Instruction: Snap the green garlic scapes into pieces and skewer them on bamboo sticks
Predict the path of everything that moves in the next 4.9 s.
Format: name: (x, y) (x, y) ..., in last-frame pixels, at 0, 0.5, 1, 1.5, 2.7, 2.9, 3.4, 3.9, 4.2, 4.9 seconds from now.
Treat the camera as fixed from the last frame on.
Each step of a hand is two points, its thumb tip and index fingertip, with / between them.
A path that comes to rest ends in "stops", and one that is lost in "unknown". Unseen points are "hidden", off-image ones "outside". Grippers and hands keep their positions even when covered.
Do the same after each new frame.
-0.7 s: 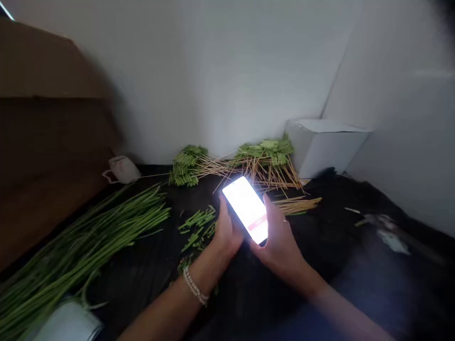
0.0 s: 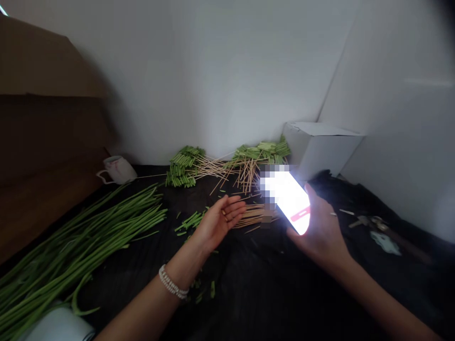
smartphone with lit screen: (289, 201) (341, 198) (352, 216) (324, 205) stops
bamboo skewer: hidden hidden hidden hidden hidden hidden (250, 204) (238, 216) (241, 217) (236, 221)
left hand: (228, 197)/(239, 199) (210, 199)/(217, 195) (199, 200)/(205, 196) (185, 200)/(192, 209) (193, 209)/(198, 216) (193, 209)/(198, 216) (192, 208)/(197, 216) (200, 221)/(200, 220) (196, 213)/(197, 214) (195, 214)/(196, 209)
right hand: (292, 222)/(308, 185) (335, 219)/(367, 187) (346, 226)/(373, 206) unknown

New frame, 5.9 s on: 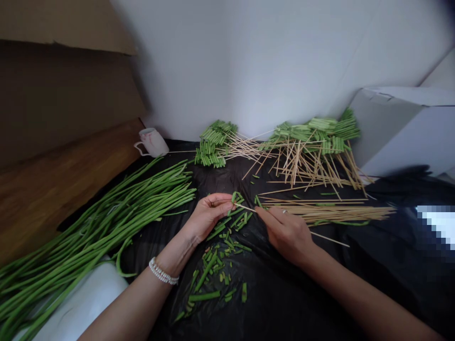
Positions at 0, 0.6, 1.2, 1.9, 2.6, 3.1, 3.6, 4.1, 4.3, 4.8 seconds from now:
bamboo skewer: (279, 219) (278, 222) (278, 225) (276, 210) (274, 213) (273, 215) (274, 215) (274, 218) (274, 218) (270, 219)
short green garlic scape piece: (233, 199) (235, 200) (238, 202) (243, 190) (240, 196) (237, 199) stops
left hand: (234, 205)/(232, 199) (237, 206)/(235, 205) (240, 209)/(238, 209) (232, 205)/(230, 206) (230, 202)/(230, 199) (226, 197)/(227, 193) (227, 198)/(227, 194) (229, 200)/(228, 197) (230, 201)/(229, 199) (235, 203)/(235, 202)

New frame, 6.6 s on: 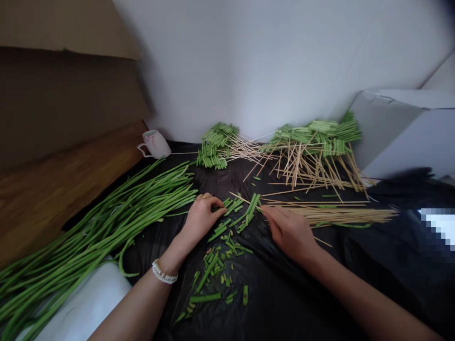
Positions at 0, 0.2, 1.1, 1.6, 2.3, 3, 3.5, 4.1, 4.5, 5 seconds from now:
short green garlic scape piece: hidden hidden (227, 192) (227, 192) (228, 194) (242, 208) (246, 200) stops
left hand: (226, 209)/(223, 209) (223, 208)/(222, 210) (226, 199)/(226, 194) (225, 198)/(225, 194) (228, 201)/(227, 197) (243, 215)/(242, 213) (225, 202)/(227, 201) (233, 209)/(232, 208) (226, 200)/(228, 196) (225, 197)/(227, 193)
right hand: (269, 215)/(260, 211) (268, 216)/(260, 212) (268, 218)/(258, 212) (268, 217)/(257, 212) (268, 219)/(256, 214) (263, 223)/(252, 217) (268, 216)/(259, 210) stops

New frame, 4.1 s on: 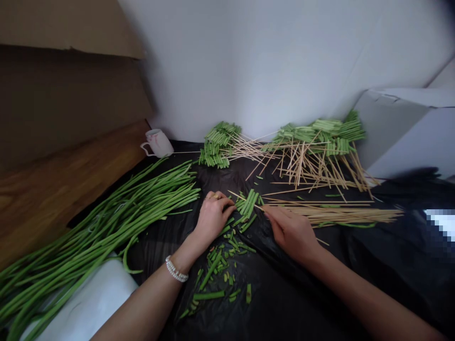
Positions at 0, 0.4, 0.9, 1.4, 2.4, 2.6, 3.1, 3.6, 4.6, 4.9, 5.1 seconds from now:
bamboo skewer: (272, 215) (274, 215) (274, 215) (274, 215) (275, 217) (274, 218) (276, 217) (270, 220) (271, 220) (272, 215) (283, 209)
short green garlic scape piece: (253, 205) (254, 205) (254, 204) (254, 204) (253, 207) (253, 208) (253, 207) (249, 209) (250, 210) (252, 205) (263, 196)
short green garlic scape piece: (250, 202) (251, 203) (250, 202) (250, 203) (250, 205) (250, 206) (250, 205) (246, 207) (247, 208) (249, 203) (260, 194)
short green garlic scape piece: (248, 200) (249, 201) (248, 201) (248, 201) (247, 204) (247, 204) (247, 204) (243, 207) (244, 206) (246, 201) (257, 192)
short green garlic scape piece: hidden (231, 191) (228, 188) (227, 189) (230, 192) (230, 193) (231, 193) (239, 200) (241, 201) (242, 199) (254, 190)
left hand: (235, 207)/(235, 207) (229, 198)/(230, 194) (229, 195)/(230, 191) (228, 195)/(230, 191) (232, 198)/(231, 197) (232, 198)/(232, 197) (234, 200)/(234, 199) (241, 206)/(240, 206) (243, 207)/(243, 210) (239, 203)/(240, 206) (225, 195)/(225, 195)
right hand: (270, 216)/(260, 211) (272, 216)/(261, 211) (272, 216)/(261, 211) (272, 216)/(261, 211) (272, 218)/(261, 214) (271, 219)/(260, 216) (275, 219)/(262, 211) (268, 219)/(257, 217) (266, 219)/(255, 220) (271, 216)/(259, 212) (279, 210)/(267, 202)

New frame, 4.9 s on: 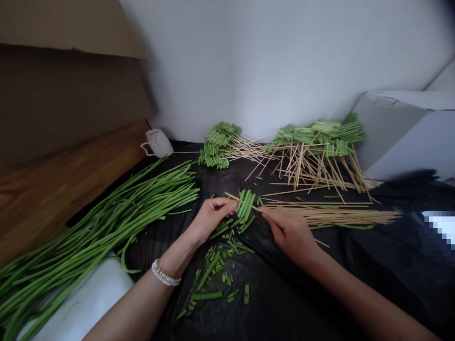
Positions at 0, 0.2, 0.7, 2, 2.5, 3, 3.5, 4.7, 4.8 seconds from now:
bamboo skewer: (270, 216) (281, 210) (273, 215) (272, 216) (273, 217) (271, 219) (276, 213) (272, 217) (272, 217)
short green garlic scape piece: (250, 206) (262, 196) (253, 206) (251, 206) (251, 208) (250, 209) (257, 201) (252, 207) (251, 207)
short green garlic scape piece: (247, 204) (259, 194) (250, 204) (248, 205) (248, 206) (247, 207) (254, 199) (249, 205) (248, 205)
short green garlic scape piece: (245, 202) (256, 193) (247, 202) (245, 203) (246, 205) (244, 206) (251, 198) (246, 204) (245, 204)
short green garlic scape piece: (241, 200) (252, 191) (244, 201) (242, 203) (242, 203) (241, 204) (248, 196) (243, 202) (243, 202)
short green garlic scape piece: hidden hidden hidden (225, 192) (228, 194) (234, 197) (244, 195) (239, 200) (239, 200)
left hand: (237, 203)/(238, 206) (224, 195)/(224, 195) (223, 205)/(224, 206) (226, 197)/(225, 192) (228, 199)/(227, 194) (234, 203)/(233, 203) (225, 197)/(226, 196) stops
right hand: (269, 217)/(257, 212) (277, 210)/(265, 203) (271, 216)/(260, 209) (271, 217)/(259, 212) (270, 218)/(259, 213) (268, 220)/(256, 215) (272, 214)/(262, 208) (270, 217)/(259, 213) (270, 218)/(259, 213)

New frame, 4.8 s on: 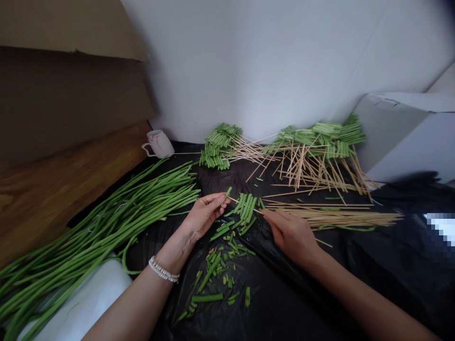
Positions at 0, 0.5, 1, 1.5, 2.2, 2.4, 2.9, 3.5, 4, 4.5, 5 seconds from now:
short green garlic scape piece: (228, 192) (229, 194) (230, 195) (230, 195) (236, 202) (237, 201) (243, 195) (240, 197) (240, 199) stops
left hand: (228, 198)/(229, 196) (229, 200)/(228, 197) (231, 201)/(230, 198) (230, 201)/(229, 199) (237, 205)/(236, 206) (236, 203)/(235, 204) (235, 214)/(234, 215) (227, 198)/(228, 195) stops

